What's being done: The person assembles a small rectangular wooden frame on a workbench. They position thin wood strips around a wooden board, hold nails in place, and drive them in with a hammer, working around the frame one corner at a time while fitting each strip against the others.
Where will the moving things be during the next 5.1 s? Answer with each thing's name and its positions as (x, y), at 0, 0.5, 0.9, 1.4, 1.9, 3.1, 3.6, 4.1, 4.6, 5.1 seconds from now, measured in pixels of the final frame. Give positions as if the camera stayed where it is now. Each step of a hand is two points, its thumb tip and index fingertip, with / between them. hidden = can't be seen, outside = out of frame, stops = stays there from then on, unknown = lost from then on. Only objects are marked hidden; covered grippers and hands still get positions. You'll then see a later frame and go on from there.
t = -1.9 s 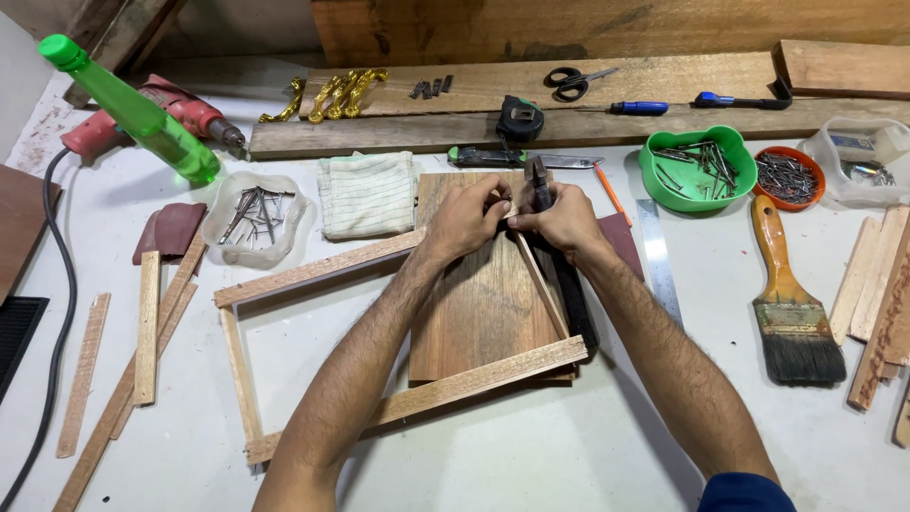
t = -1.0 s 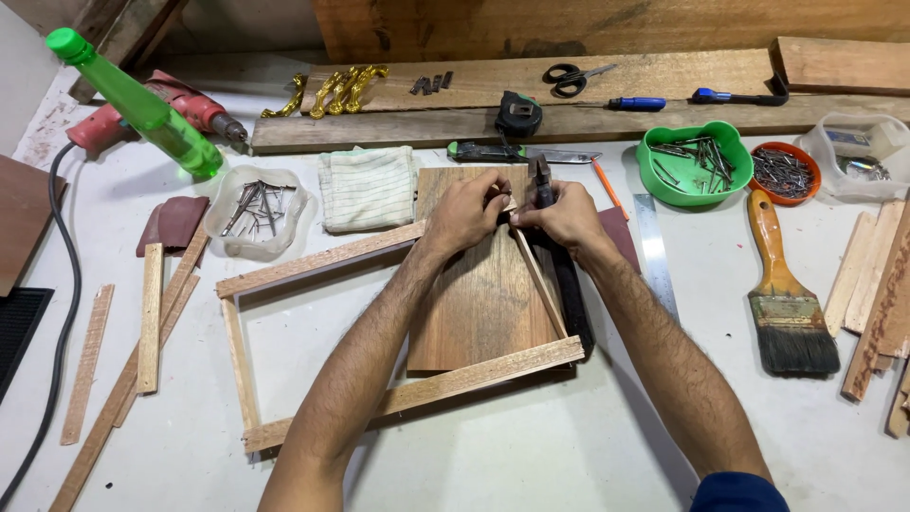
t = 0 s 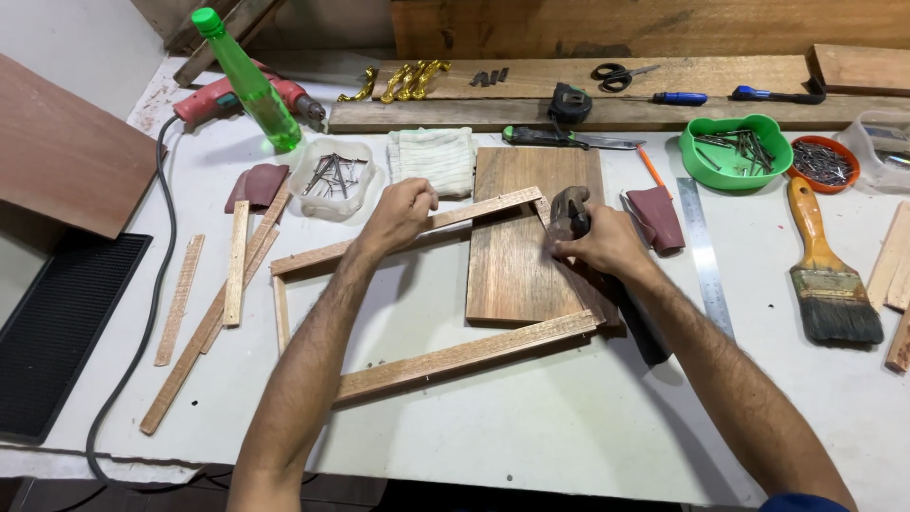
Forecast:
claw hammer with black handle: (611, 282) (625, 279) (682, 267) (634, 285) (574, 266) (678, 307) (655, 275) (605, 258) (592, 253) (582, 253)
frame of thin wood strips: (444, 361) (453, 362) (485, 357) (489, 344) (539, 330) (556, 297) (553, 278) (553, 281) (564, 290) (561, 281)
short thin wood strip: (572, 267) (586, 257) (633, 249) (588, 266) (541, 271) (559, 244) (555, 224) (551, 226) (540, 239) (528, 238)
left hand: (425, 196)/(430, 208) (421, 233)/(403, 226) (469, 220)/(449, 214) (454, 219)/(435, 205) (460, 209)/(448, 200) (517, 310)/(498, 288) (533, 305)/(512, 273) (531, 298)/(516, 278) (534, 306)/(516, 284) (534, 298)/(517, 276)
right hand: (552, 252)/(575, 230) (575, 238)/(583, 231) (625, 221)/(636, 215) (587, 243)/(593, 237) (527, 240)/(538, 231) (610, 315)/(613, 279) (567, 256)/(595, 241) (551, 227)/(567, 213) (542, 225)/(552, 207) (520, 219)/(539, 220)

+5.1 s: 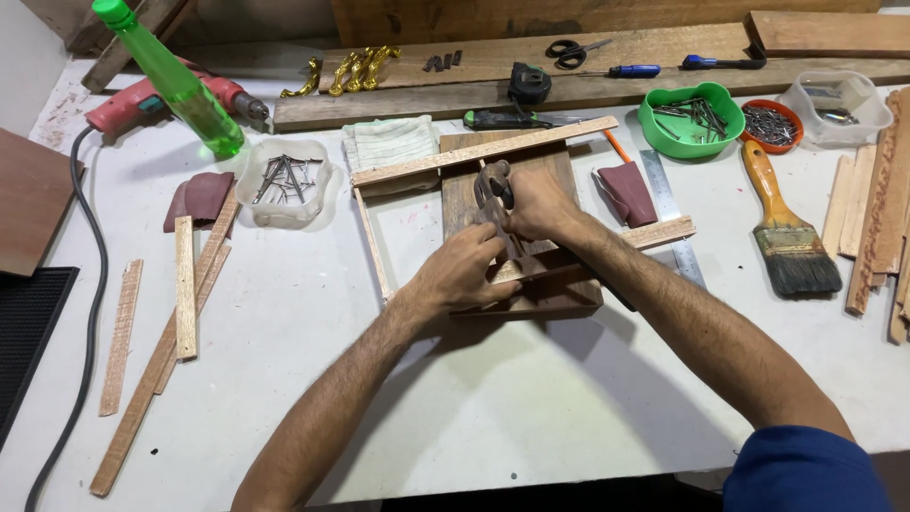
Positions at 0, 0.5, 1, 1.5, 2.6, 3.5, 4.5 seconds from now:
claw hammer with black handle: (557, 236) (567, 243) (569, 235) (557, 233) (588, 216) (557, 194) (711, 195)
short thin wood strip: (503, 228) (498, 205) (508, 205) (513, 211) (514, 205) (510, 214) (525, 216)
left hand: (516, 286)/(496, 266) (508, 254)/(492, 240) (478, 171)/(463, 153) (473, 165)/(462, 153) (449, 127)/(465, 115) (485, 140)/(484, 135) (538, 155)/(533, 152)
right hand: (493, 209)/(512, 208) (502, 215)/(515, 208) (508, 211)/(529, 197) (512, 210)/(518, 196) (528, 172)/(541, 176) (498, 191)/(512, 176) (651, 175)/(669, 174)

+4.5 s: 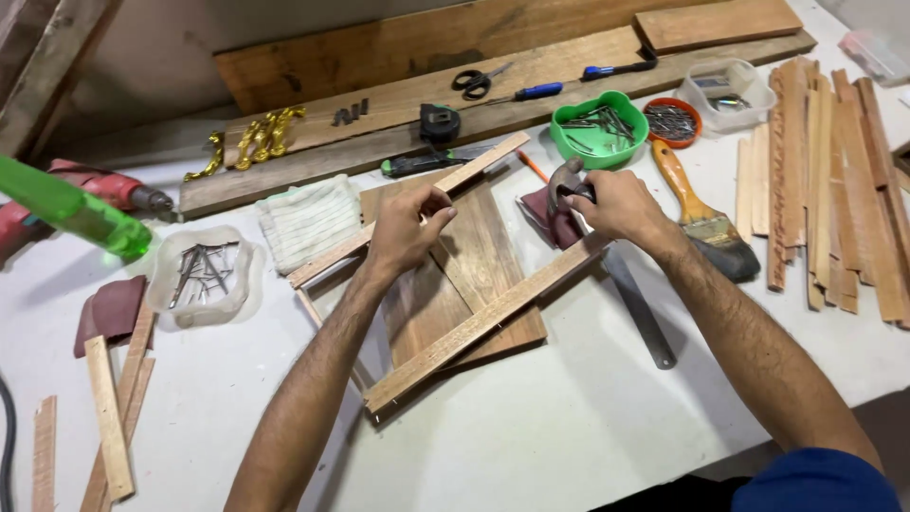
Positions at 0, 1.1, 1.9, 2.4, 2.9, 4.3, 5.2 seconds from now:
claw hammer with black handle: (626, 220) (662, 262) stops
left hand: (454, 211)/(449, 208) (387, 207)/(380, 204) (398, 210)/(390, 207) (397, 216)/(389, 213) (398, 217)/(388, 215) (401, 212)/(400, 210) (395, 215)/(393, 212)
right hand: (568, 205)/(586, 199) (430, 269)/(454, 261) (429, 258)/(440, 254) (410, 237)/(415, 233) (409, 238)/(418, 235) (409, 244)/(409, 224) (403, 243)/(402, 215)

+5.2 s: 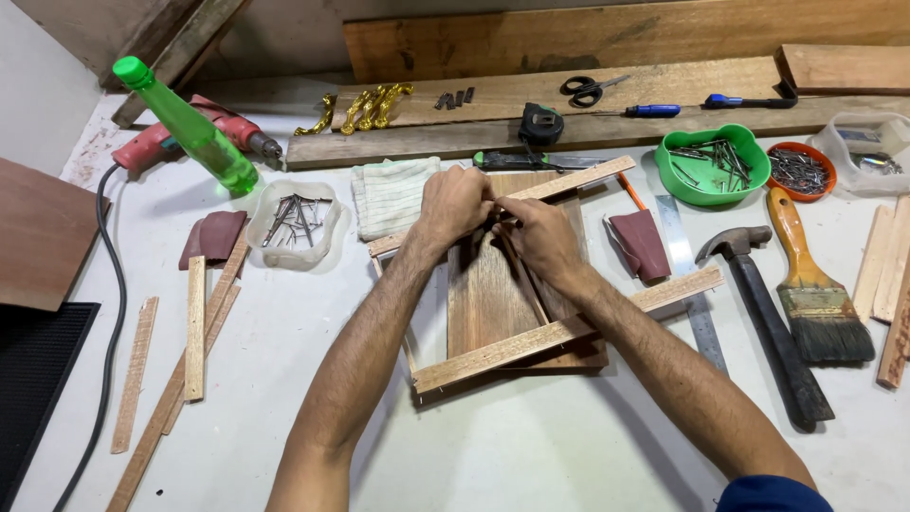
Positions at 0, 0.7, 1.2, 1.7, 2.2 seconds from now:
right hand: (491, 230)/(496, 202) (495, 222)/(494, 204) (497, 203)/(496, 191) (493, 194)/(500, 193) (500, 187)/(502, 192)

